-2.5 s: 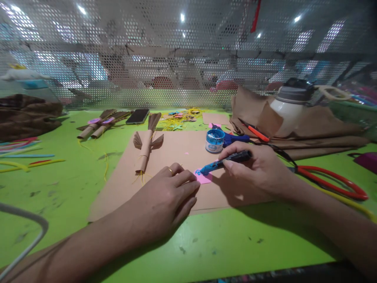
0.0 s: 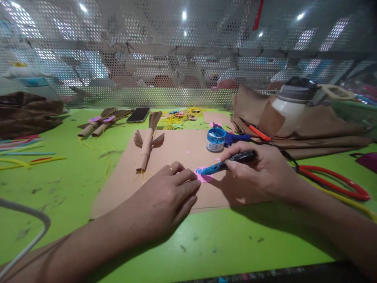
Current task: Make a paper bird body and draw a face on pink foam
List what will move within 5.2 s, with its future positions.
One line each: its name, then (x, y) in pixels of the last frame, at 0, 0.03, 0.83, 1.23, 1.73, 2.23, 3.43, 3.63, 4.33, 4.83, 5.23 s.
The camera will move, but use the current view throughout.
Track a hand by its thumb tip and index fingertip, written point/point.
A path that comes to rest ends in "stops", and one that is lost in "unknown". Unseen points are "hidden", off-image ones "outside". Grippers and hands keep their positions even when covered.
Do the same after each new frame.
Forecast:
black marker with blue paint-covered tip: (229, 163) (229, 162) (223, 164) (225, 165) (223, 164) (222, 164) (224, 163) (233, 152) (232, 121) (237, 119) (232, 152)
left hand: (200, 196)/(205, 193) (200, 195)/(205, 193) (200, 197)/(203, 192) (200, 197)/(204, 192) (200, 197)/(204, 193) (201, 198)/(203, 193) (201, 196)/(204, 192) (201, 197)/(204, 193) (196, 196)/(198, 197) (197, 195)/(200, 195) (198, 197)/(202, 194)
right hand: (229, 164)/(224, 165) (229, 163)/(224, 164) (224, 165)/(219, 165) (225, 167)/(221, 168) (224, 167)/(218, 166) (225, 166)/(218, 165) (228, 164)/(223, 165) (233, 150)/(231, 151) (230, 118)/(232, 120) (240, 114)/(242, 116) (236, 147)/(235, 146)

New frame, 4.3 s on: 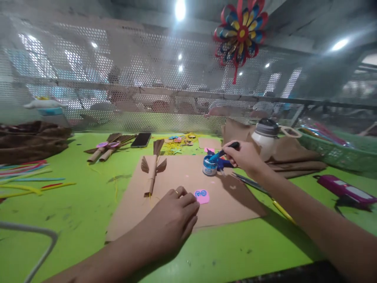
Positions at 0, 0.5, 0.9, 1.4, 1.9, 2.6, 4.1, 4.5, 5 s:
black marker with blue paint-covered tip: (224, 152) (227, 150) (225, 177) (219, 184) stops
right hand: (222, 150)/(224, 151) (229, 147)/(231, 148) (227, 173)/(227, 172) (220, 183)/(218, 183) (223, 184)/(219, 184) (223, 186)/(218, 186) (221, 185)/(217, 185) stops

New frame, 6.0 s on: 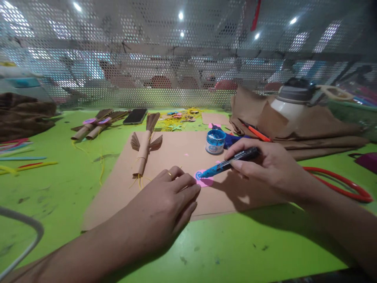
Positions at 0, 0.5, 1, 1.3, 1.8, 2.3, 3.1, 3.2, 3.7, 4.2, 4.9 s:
black marker with blue paint-covered tip: (229, 164) (229, 164) (228, 162) (229, 163) (230, 159) (230, 172) (228, 176) (230, 172) (228, 180) (232, 173) (232, 166)
right hand: (234, 164)/(227, 163) (232, 163)/(226, 163) (231, 160)/(226, 160) (230, 161)/(226, 161) (231, 158)/(228, 158) (227, 175)/(223, 174) (226, 183)/(222, 183) (227, 179)/(225, 179) (223, 187)/(219, 186) (232, 176)/(227, 178) (232, 168)/(226, 166)

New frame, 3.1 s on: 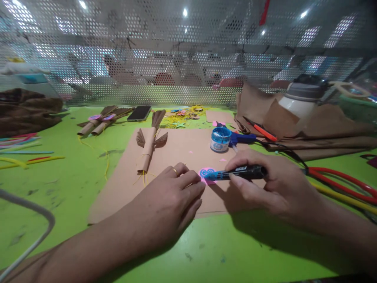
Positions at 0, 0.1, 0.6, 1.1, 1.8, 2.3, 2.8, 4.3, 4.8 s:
black marker with blue paint-covered tip: (234, 174) (237, 170) (234, 178) (238, 170) (239, 164) (236, 168) stops
right hand: (232, 180)/(228, 180) (234, 176)/(231, 177) (229, 185)/(225, 183) (238, 174)/(233, 176) (239, 166)/(232, 163) (234, 171)/(229, 171) (236, 173)/(232, 175) (233, 173)/(231, 176) (235, 168)/(229, 164)

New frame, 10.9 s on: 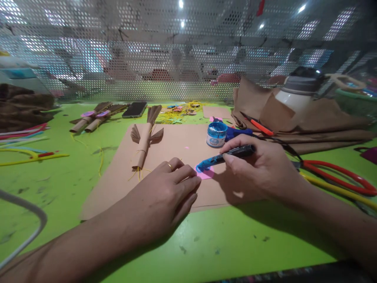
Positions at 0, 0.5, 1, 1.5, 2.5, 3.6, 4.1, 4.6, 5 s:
black marker with blue paint-covered tip: (226, 157) (226, 157) (235, 149) (241, 140) (240, 143) (237, 144) (239, 144) (239, 145) (241, 141)
right hand: (228, 160)/(223, 159) (229, 159)/(224, 158) (235, 147)/(234, 148) (241, 134)/(244, 139) (240, 135)/(242, 139) (235, 136)/(236, 141) (241, 141)/(239, 140) (237, 140)/(240, 144) (241, 134)/(245, 140)

